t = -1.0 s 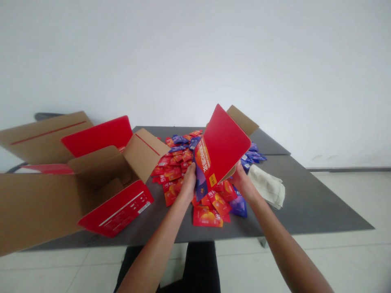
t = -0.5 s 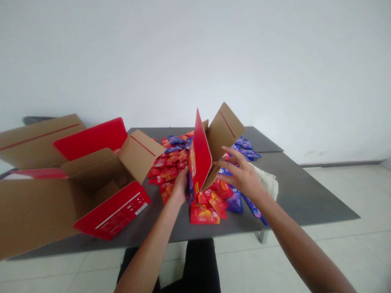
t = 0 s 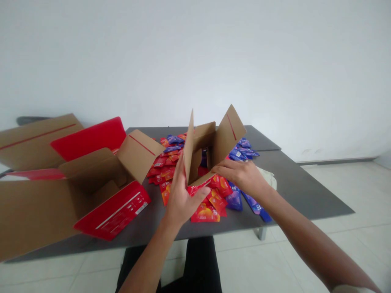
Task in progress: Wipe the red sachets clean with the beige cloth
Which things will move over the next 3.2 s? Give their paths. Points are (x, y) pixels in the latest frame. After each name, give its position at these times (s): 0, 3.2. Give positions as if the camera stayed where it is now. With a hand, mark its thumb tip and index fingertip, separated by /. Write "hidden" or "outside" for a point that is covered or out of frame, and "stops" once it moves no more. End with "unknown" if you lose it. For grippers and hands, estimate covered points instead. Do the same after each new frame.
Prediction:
small red cardboard box: (208, 156) (219, 171)
left hand: (207, 184)/(189, 157) (178, 154)/(178, 153)
right hand: (224, 172)/(213, 171) (243, 184)/(235, 177)

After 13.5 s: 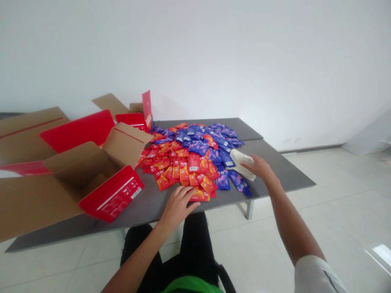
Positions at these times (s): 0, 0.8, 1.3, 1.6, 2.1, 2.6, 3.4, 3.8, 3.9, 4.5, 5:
beige cloth: (243, 164) (261, 149) (251, 178) (242, 202) (242, 178) (218, 216) (221, 195) (220, 196) (220, 197) (219, 194) (184, 190)
red sachet: (199, 195) (201, 194) (199, 192) (192, 200) (189, 214) (179, 207) (184, 203) (158, 208) (153, 207) (166, 196) (164, 197)
left hand: (198, 203)/(197, 190) (195, 202)/(195, 198) (192, 199)/(191, 201) (186, 200)/(182, 209) (184, 207)/(178, 221) (175, 202)/(174, 200) (178, 201)/(181, 198) (150, 209)/(155, 205) (146, 210)/(152, 205) (164, 204)/(163, 194) (171, 218)/(174, 209)
right hand: (241, 164)/(248, 156) (267, 149)/(268, 150) unknown

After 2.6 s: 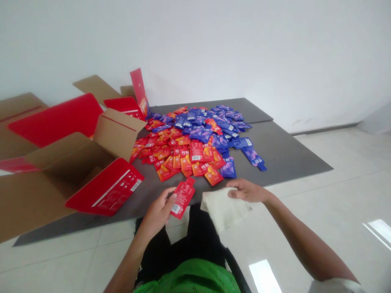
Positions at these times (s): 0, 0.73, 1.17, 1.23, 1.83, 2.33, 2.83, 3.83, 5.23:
beige cloth: (225, 207) (227, 184) (226, 186) (226, 186) (225, 183) (186, 181) (154, 189) (151, 183) (159, 187)
red sachet: (182, 199) (188, 194) (161, 199) (155, 198) (168, 188) (166, 188) (167, 203) (163, 199) (163, 202)
left hand: (177, 194)/(177, 190) (181, 192)/(184, 188) (152, 202)/(157, 196) (148, 202)/(154, 196) (167, 195)/(165, 185) (175, 209)/(177, 200) (167, 215)/(172, 206) (167, 216)/(171, 210) (165, 215)/(171, 209)
right hand: (228, 193)/(229, 196) (229, 175)/(227, 177) (230, 178)/(230, 180) (229, 179)/(231, 181) (231, 176)/(230, 177) (194, 168)/(188, 171) (163, 197)/(153, 193) (157, 191)/(152, 186) (164, 192)/(159, 189)

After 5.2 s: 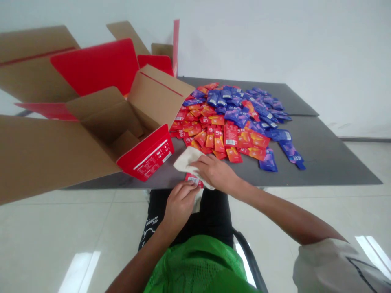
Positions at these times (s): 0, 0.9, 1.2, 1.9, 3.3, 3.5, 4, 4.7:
beige cloth: (191, 164) (192, 164) (195, 154) (196, 152) (259, 184) (258, 177) (230, 169) (212, 172)
red sachet: (194, 179) (191, 178) (195, 173) (195, 173) (197, 166) (201, 169) (204, 171) (203, 182)
left hand: (196, 192)/(203, 188) (196, 192)/(202, 190) (196, 191)/(202, 187) (196, 192)/(202, 188) (196, 166)/(196, 154) (199, 167)/(194, 151) (209, 189)/(208, 177) (201, 192)/(208, 186)
right hand: (197, 170)/(191, 166) (197, 171)/(191, 164) (196, 160)/(192, 156) (196, 153)/(193, 149) (267, 178)/(260, 173) (263, 177)/(255, 168) (231, 181)/(231, 175) (215, 171)/(207, 163)

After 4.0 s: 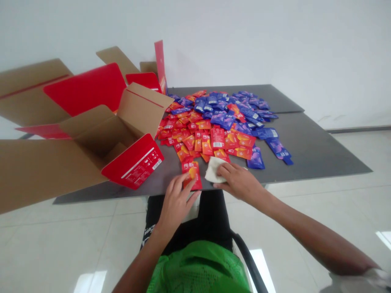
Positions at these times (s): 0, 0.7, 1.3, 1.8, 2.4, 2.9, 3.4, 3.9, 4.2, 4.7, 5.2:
beige cloth: (218, 170) (197, 175) (192, 184) (190, 179) (190, 184) (190, 178) (189, 168) (190, 161) (191, 184) (190, 192) (190, 184)
red sachet: (192, 174) (192, 185) (187, 166) (187, 165) (187, 165) (189, 173) (191, 181) (190, 177) (190, 173) (189, 167) hidden
left hand: (197, 192)/(196, 180) (190, 195)/(197, 188) (189, 195)/(194, 192) (189, 195)/(194, 192) (188, 195)/(194, 194) (188, 196)/(194, 193) (188, 197)/(195, 190) (187, 198)/(195, 188) (188, 198)/(193, 194) (188, 198)/(192, 199) (188, 198)/(193, 195)
right hand: (219, 182)/(219, 176) (199, 174)/(192, 167) (190, 176)/(180, 173) (189, 174)/(179, 169) (187, 178)/(179, 174) (186, 171)/(178, 168) (186, 163)/(178, 159) (186, 156)/(180, 153) (188, 179)/(181, 177) (187, 181)/(179, 179) (187, 175)/(180, 172)

